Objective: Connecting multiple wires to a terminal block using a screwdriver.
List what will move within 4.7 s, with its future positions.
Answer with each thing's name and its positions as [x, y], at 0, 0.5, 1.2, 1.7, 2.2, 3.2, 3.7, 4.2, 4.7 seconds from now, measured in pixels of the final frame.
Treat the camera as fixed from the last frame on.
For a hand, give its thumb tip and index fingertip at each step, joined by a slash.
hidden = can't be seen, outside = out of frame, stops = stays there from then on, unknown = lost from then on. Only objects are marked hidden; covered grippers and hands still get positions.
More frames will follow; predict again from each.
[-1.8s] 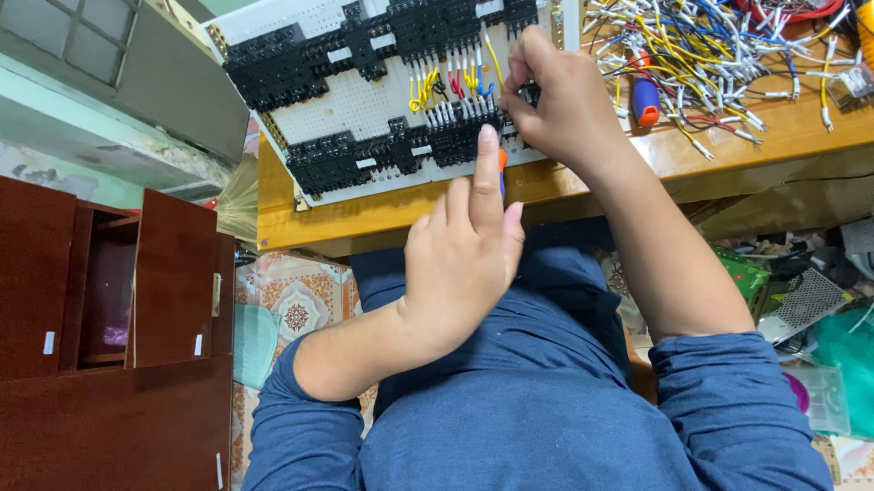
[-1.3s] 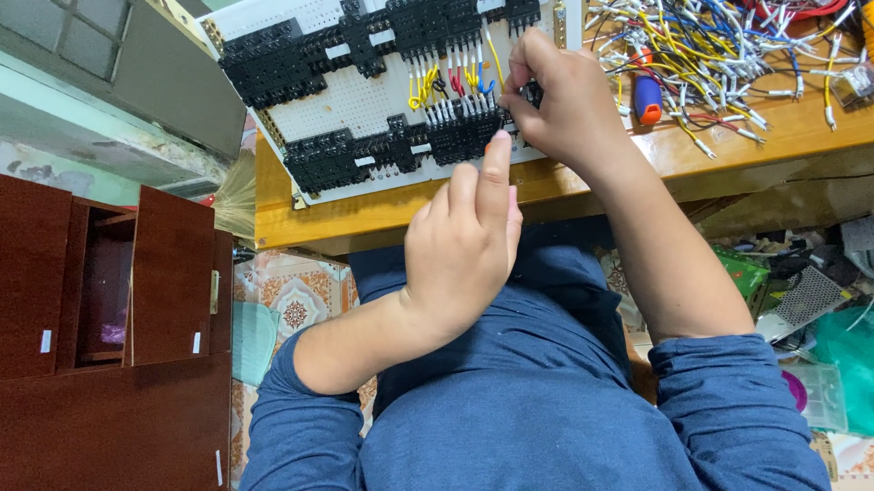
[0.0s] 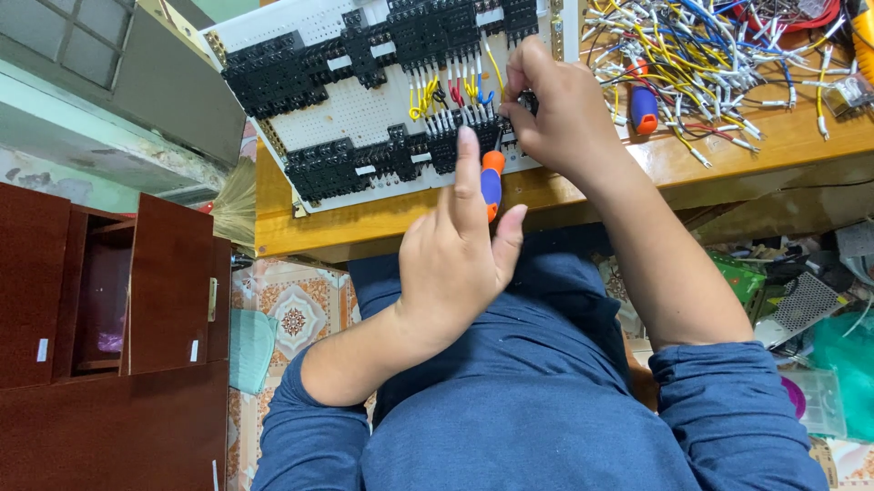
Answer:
orange and blue screwdriver: [493, 164] [495, 163] [494, 175] [477, 181] [490, 201] [490, 180] [487, 179] stops
yellow wire with white ends: [496, 71] [493, 71] [477, 64] [482, 76] [471, 77] stops
left hand: [522, 207]/[463, 141] [520, 202]/[478, 148] [514, 193]/[530, 161] [508, 221]/[518, 188] [523, 204]/[485, 151] [518, 225]/[524, 205] [514, 228]/[527, 215] [504, 228]/[520, 209] [501, 223]/[527, 218]
right hand: [509, 107]/[518, 85] [507, 107]/[517, 81] [504, 110]/[503, 80] [515, 110]/[503, 92] [504, 111]/[506, 100] [506, 114]/[505, 104] [506, 102]/[509, 91] [502, 104]/[502, 91] [506, 107]/[494, 76]

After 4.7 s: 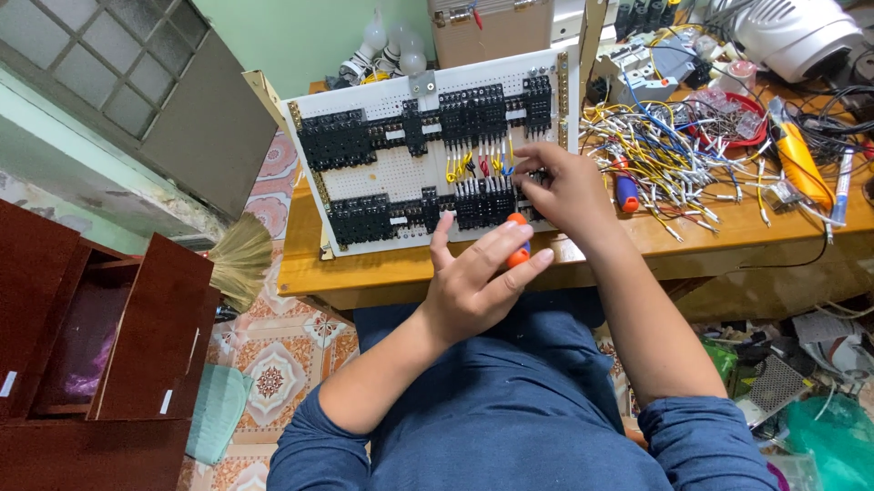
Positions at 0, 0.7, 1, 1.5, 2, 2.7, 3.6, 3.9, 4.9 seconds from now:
orange and blue screwdriver: [518, 222] [520, 217] [522, 218] [517, 220] [503, 146] [520, 130] [524, 133] hidden hidden
yellow wire with white ends: hidden hidden hidden [624, 75] [644, 48] [607, 196] [589, 225] [594, 235] hidden
left hand: [527, 266]/[552, 259] [520, 252]/[535, 233] [505, 243]/[538, 237] [511, 253]/[514, 244] [493, 181]/[485, 158] [497, 157]/[523, 139] [504, 168]/[540, 151] [524, 162]/[567, 143] [536, 154]/[569, 136]
right hand: [523, 181]/[516, 156] [661, 156]/[644, 148] [643, 137]/[645, 141] [633, 89]/[638, 97] [663, 56]/[658, 61] [645, 203]/[637, 199] [599, 226]/[592, 229] [596, 236]/[594, 236] [528, 128]/[529, 129]

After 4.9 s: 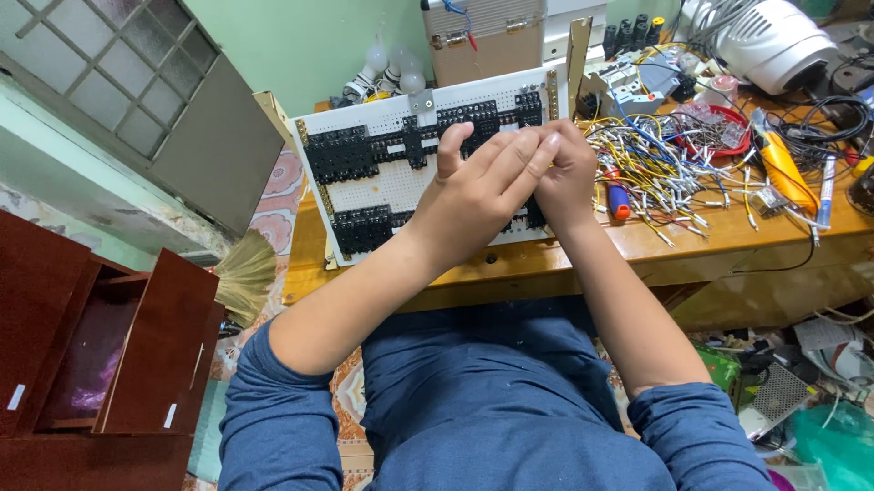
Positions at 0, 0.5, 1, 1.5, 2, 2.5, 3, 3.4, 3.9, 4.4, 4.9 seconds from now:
yellow wire with white ends: hidden hidden [553, 177] [562, 182] [569, 200] [575, 218] [582, 203] stops
left hand: [526, 163]/[556, 145] [516, 155]/[548, 129] [502, 161]/[538, 122] [530, 146]/[513, 133] [526, 151]/[533, 76] [519, 142]/[526, 63] [531, 143]/[544, 85] [530, 155]/[550, 77] [531, 136]/[531, 75] [528, 160]/[563, 128] [526, 144]/[530, 95]
right hand: [520, 140]/[521, 141] [550, 135]/[543, 118] [544, 158]/[539, 130] [545, 152]/[549, 127] [525, 155]/[523, 151] [523, 155]/[535, 168] [519, 159]/[524, 166] [529, 157]/[527, 161] [518, 156]/[528, 164] [526, 160]/[535, 172] [523, 157]/[530, 171]

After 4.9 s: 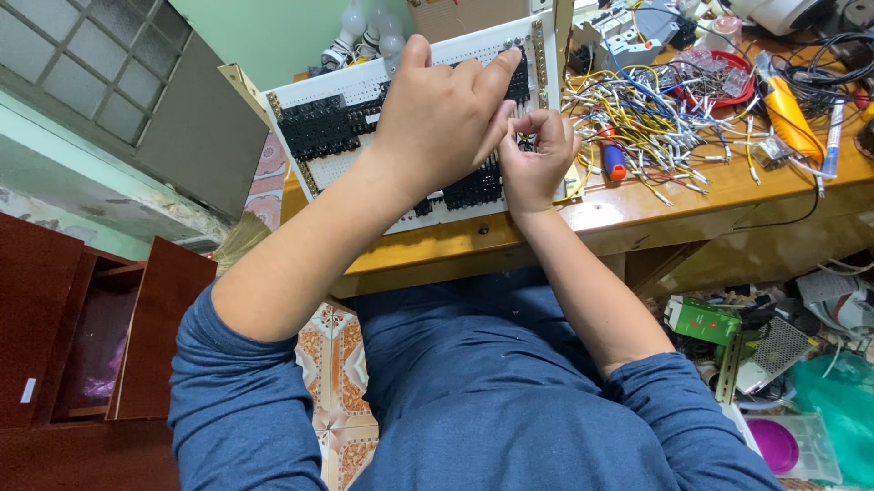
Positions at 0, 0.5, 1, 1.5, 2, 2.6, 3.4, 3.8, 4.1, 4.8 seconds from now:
left hand: [509, 103]/[511, 48] [511, 109]/[513, 51] [507, 107]/[513, 56] [507, 107]/[512, 44] [509, 99]/[503, 48] [516, 110]/[507, 49] [518, 99]/[501, 54] [516, 117]/[508, 60] [520, 114]/[527, 65] [480, 103]/[518, 77]
right hand: [510, 119]/[518, 133] [509, 114]/[512, 123] [508, 113]/[516, 127] [509, 115]/[520, 123] [505, 112]/[518, 126] [503, 120]/[512, 120] [502, 121]/[516, 128] [502, 121]/[511, 117] stops

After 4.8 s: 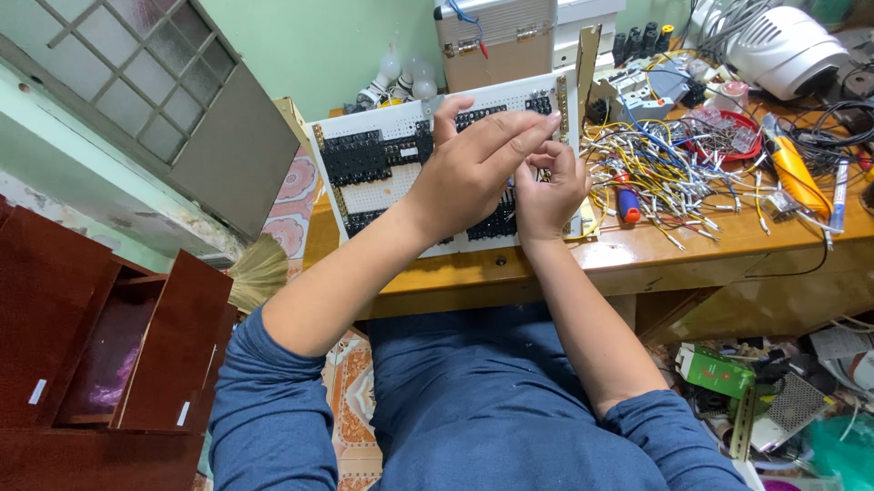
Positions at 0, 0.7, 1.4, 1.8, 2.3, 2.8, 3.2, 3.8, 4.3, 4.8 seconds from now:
orange and blue screwdriver: hidden hidden hidden [488, 177] [488, 190] [472, 178] [466, 175] [468, 169] [466, 173] [478, 182]
yellow wire with white ends: [591, 203] [592, 203] [560, 186] [540, 176] [532, 185] [521, 160] [519, 165] [523, 154] [526, 165] [528, 168]
left hand: [516, 144]/[553, 124] [515, 142]/[556, 123] [510, 144]/[539, 117] [471, 195]/[457, 161] [472, 212]/[470, 197] [445, 192]/[441, 180] [439, 183]/[432, 169] [444, 181]/[467, 163] [441, 186]/[467, 164] [452, 200]/[475, 176]
right hand: [525, 156]/[536, 155] [526, 158]/[534, 158] [527, 182]/[537, 161] [536, 197]/[542, 171] [544, 207]/[536, 194] [522, 145]/[526, 148] [515, 150]/[517, 147] [525, 135]/[531, 138] [530, 155]/[524, 155] [537, 181]/[535, 177]

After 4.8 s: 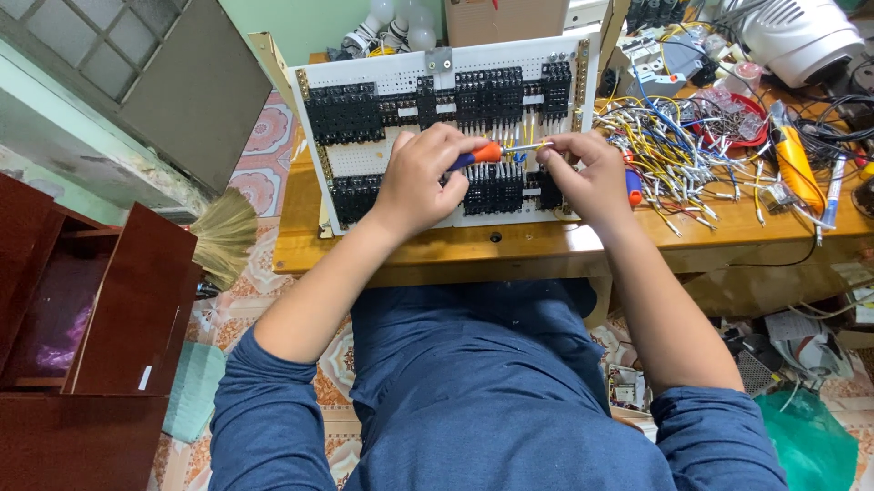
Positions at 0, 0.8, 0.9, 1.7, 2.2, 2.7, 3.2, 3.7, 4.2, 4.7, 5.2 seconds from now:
orange and blue screwdriver: [486, 153] [477, 135] [474, 133] [487, 155] [489, 151] [491, 150] [463, 151] [448, 230] [382, 253] [412, 252] [495, 257]
yellow wire with white ends: [538, 140] [530, 120] [532, 122] [539, 146] [540, 143] [537, 139] [537, 145] stops
left hand: [457, 171]/[484, 145] [470, 140]/[478, 127] [472, 139]/[475, 125] [480, 170]/[483, 147] [479, 162]/[486, 140] [480, 163]/[489, 142] [450, 161]/[460, 144] [440, 240]/[445, 223] [378, 265]/[374, 249] [408, 267]/[396, 251] [488, 262]/[470, 253]
right hand: [546, 155]/[544, 150] [533, 97]/[540, 94] [539, 110]/[538, 111] [533, 172]/[535, 165] [533, 171]/[539, 162] [536, 165]/[542, 164] [534, 168]/[541, 166] [537, 168]/[544, 165] [537, 175]/[547, 174] [533, 170]/[539, 165] [540, 174]/[543, 166]

